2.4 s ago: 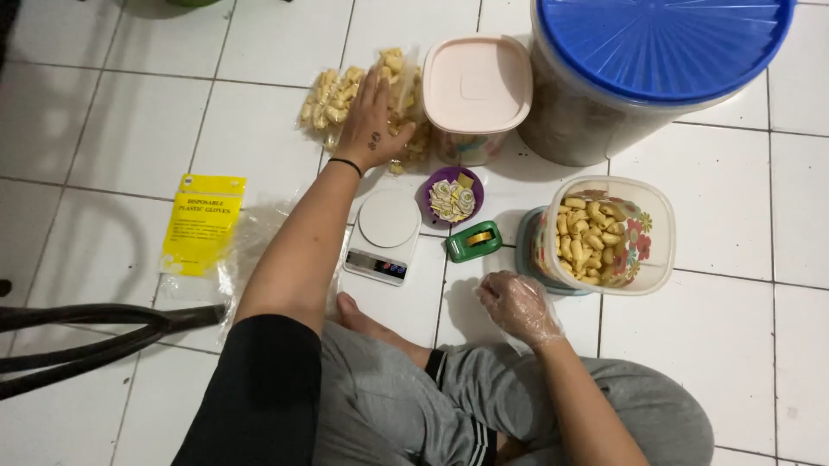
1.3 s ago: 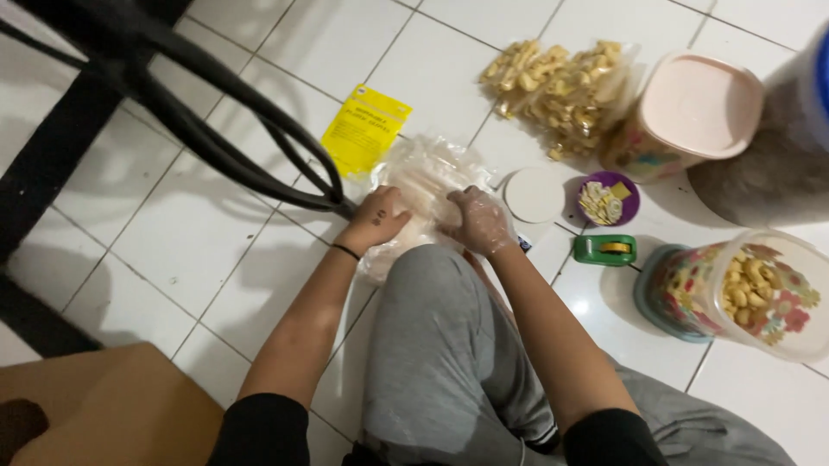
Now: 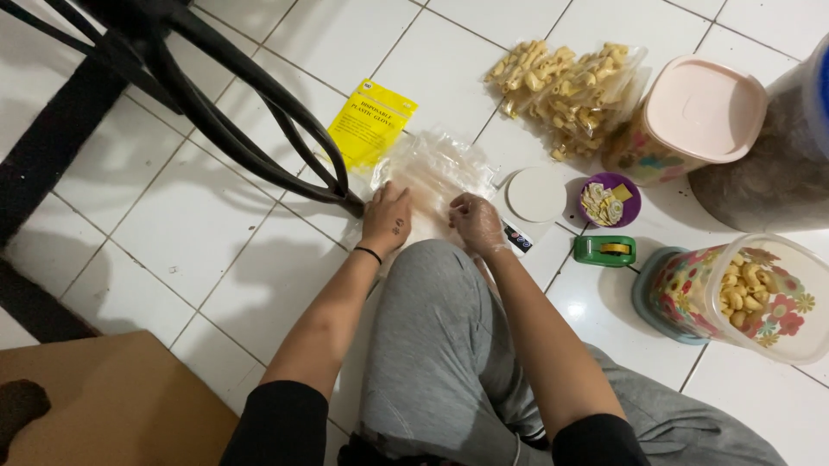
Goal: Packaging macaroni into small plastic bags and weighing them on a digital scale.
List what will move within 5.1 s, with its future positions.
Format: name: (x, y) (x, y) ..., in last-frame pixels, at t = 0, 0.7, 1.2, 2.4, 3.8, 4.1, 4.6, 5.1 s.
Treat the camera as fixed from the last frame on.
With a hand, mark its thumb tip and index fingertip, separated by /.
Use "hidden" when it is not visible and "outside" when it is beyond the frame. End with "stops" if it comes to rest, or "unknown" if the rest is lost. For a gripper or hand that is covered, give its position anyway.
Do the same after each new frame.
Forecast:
small clear plastic bag: hidden (582, 217) (593, 260) (602, 272) (603, 272) (617, 270) (615, 284) (627, 276)
left hand: (412, 205)/(408, 188) (564, 217)/(555, 234) (558, 232)/(555, 243) (600, 276)/(595, 285) (603, 284)/(582, 286) (626, 281)/(602, 288) (617, 287)/(614, 288) (631, 303)/(627, 298)
right hand: (452, 220)/(451, 208) (590, 263)/(599, 232) (620, 300)/(620, 301) (589, 307)/(609, 281) (603, 301)/(617, 290) (594, 306)/(602, 298) (612, 309)/(625, 290) (631, 305)/(636, 292)

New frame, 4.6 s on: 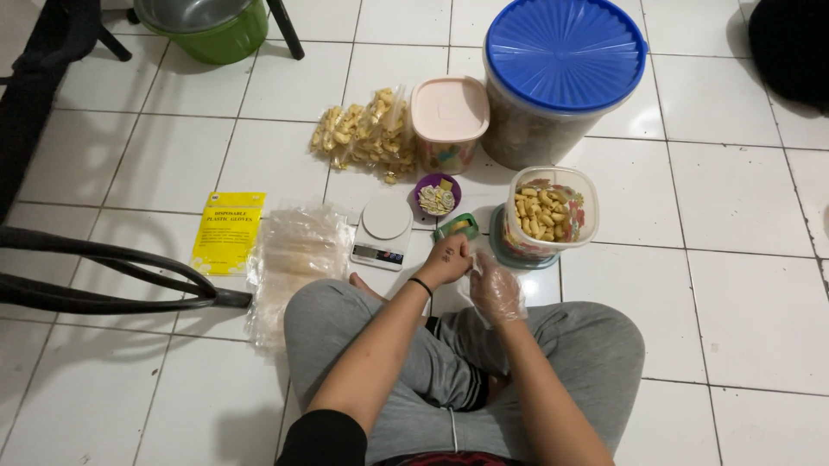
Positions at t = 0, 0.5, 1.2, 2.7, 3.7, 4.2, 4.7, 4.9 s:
small clear plastic bag: (466, 256) (465, 246) (470, 248) (445, 253) (442, 253) (440, 252) (448, 249) (449, 248)
left hand: (468, 258)/(466, 259) (475, 263)/(473, 261) (467, 254)/(466, 261) (436, 233)/(443, 249) (436, 236)/(434, 248) (415, 229)/(419, 239) (406, 226)/(412, 235) (407, 228)/(414, 236)
right hand: (473, 276)/(477, 258) (478, 265)/(480, 254) (473, 265)/(484, 255) (440, 242)/(446, 244) (444, 263)/(446, 245) (451, 261)/(446, 247) (488, 284)/(466, 272) (474, 275)/(473, 271)

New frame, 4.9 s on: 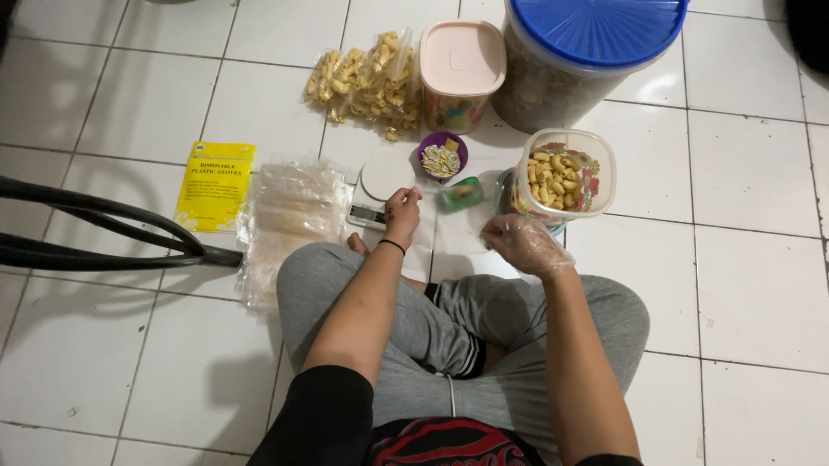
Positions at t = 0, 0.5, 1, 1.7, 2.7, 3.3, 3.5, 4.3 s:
left hand: (414, 190)/(421, 199) (419, 191)/(427, 200) (419, 189)/(427, 199) (423, 185)/(432, 195) (425, 207)/(432, 214) (427, 203)/(435, 208) (426, 199)/(435, 205) (425, 194)/(434, 199)
right hand: (486, 244)/(484, 239) (478, 255)/(478, 240) (481, 236)/(484, 234) (481, 232)/(482, 197) (483, 245)/(491, 245) (485, 235)/(486, 232) (487, 245)/(486, 225) (510, 235)/(481, 203)

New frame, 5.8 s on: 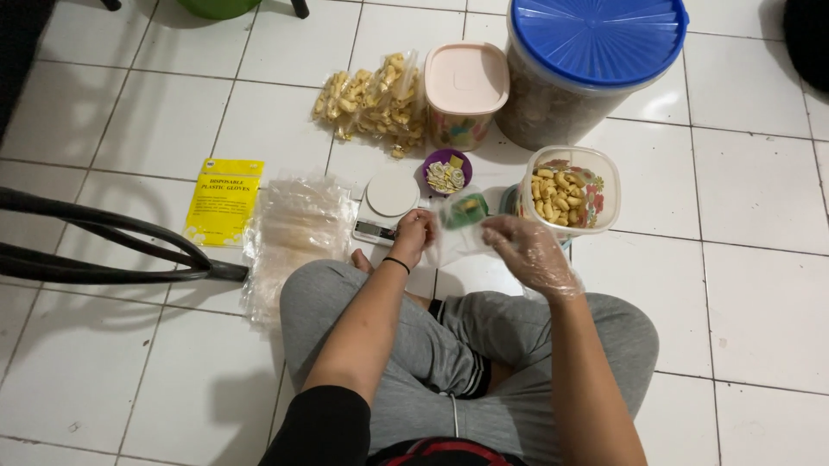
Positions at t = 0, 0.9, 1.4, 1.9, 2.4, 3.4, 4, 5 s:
small clear plastic bag: (460, 228) (464, 229) (463, 240) (448, 213) (458, 219) (463, 220) (458, 207) (461, 208)
open floral macaroni container: (570, 192) (570, 192) (570, 192) (570, 192) (550, 204) (549, 203) (549, 202) (540, 203)
left hand: (427, 216)/(431, 215) (432, 218)/(442, 219) (441, 221)/(446, 225) (438, 223)/(439, 228) (433, 219)/(441, 223) (442, 218)/(439, 217) stops
right hand: (482, 233)/(481, 225) (497, 216)/(499, 216) (479, 216)/(484, 214) (526, 216)/(546, 200) (522, 208)/(522, 202) (519, 226)/(527, 208) (523, 229)/(527, 224) (520, 206)/(538, 185)

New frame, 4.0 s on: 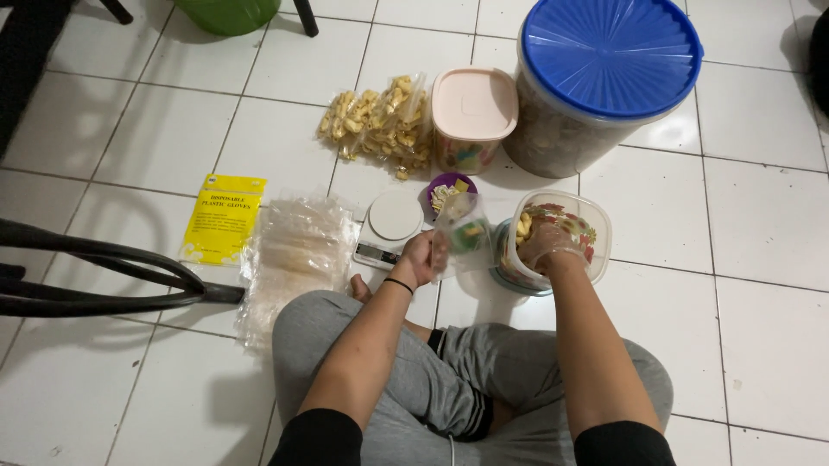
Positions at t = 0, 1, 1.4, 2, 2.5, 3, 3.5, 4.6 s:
small clear plastic bag: (462, 233) (466, 234) (477, 239) (467, 239) (468, 239) (467, 239) (467, 232) (451, 219)
handful of macaroni: hidden (544, 221) (519, 202) (490, 210) (467, 229) (459, 243) (460, 243) (439, 232)
left hand: (441, 239)/(436, 241) (442, 233)/(441, 239) (446, 238)/(445, 236) (449, 236)/(449, 239) (450, 235)/(456, 240) (456, 223)/(455, 234) (456, 221)/(461, 234) (431, 208)/(439, 222)
right hand: (528, 260)/(532, 253) (527, 236)/(546, 214) (501, 227)/(498, 203) (481, 239)/(482, 211) (476, 235)/(476, 196) (461, 219)/(475, 195) (452, 212)/(466, 178) (465, 323)/(472, 300)

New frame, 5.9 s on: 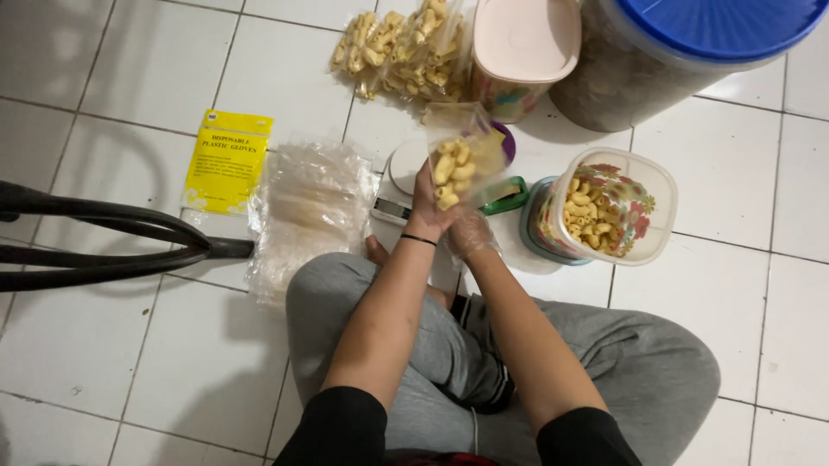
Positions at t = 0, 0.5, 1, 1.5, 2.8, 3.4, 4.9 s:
small clear plastic bag: (464, 158) (472, 160) (490, 176) (479, 168) (492, 194) (494, 197) (505, 200)
handful of macaroni: (452, 172) (457, 176) (470, 188) (466, 184) (482, 199) stops
left hand: (440, 136)/(451, 155) (445, 143)/(456, 161) (461, 157)/(470, 177) (453, 159)/(471, 161) (471, 180)/(480, 176) (469, 175)/(477, 177) (469, 168)/(483, 166)
right hand: (448, 234)/(455, 224) (455, 252)/(453, 246) (536, 183)/(538, 158) (524, 173)/(538, 121) (558, 223)/(565, 197) (561, 229)/(556, 216) (566, 186)/(565, 156)

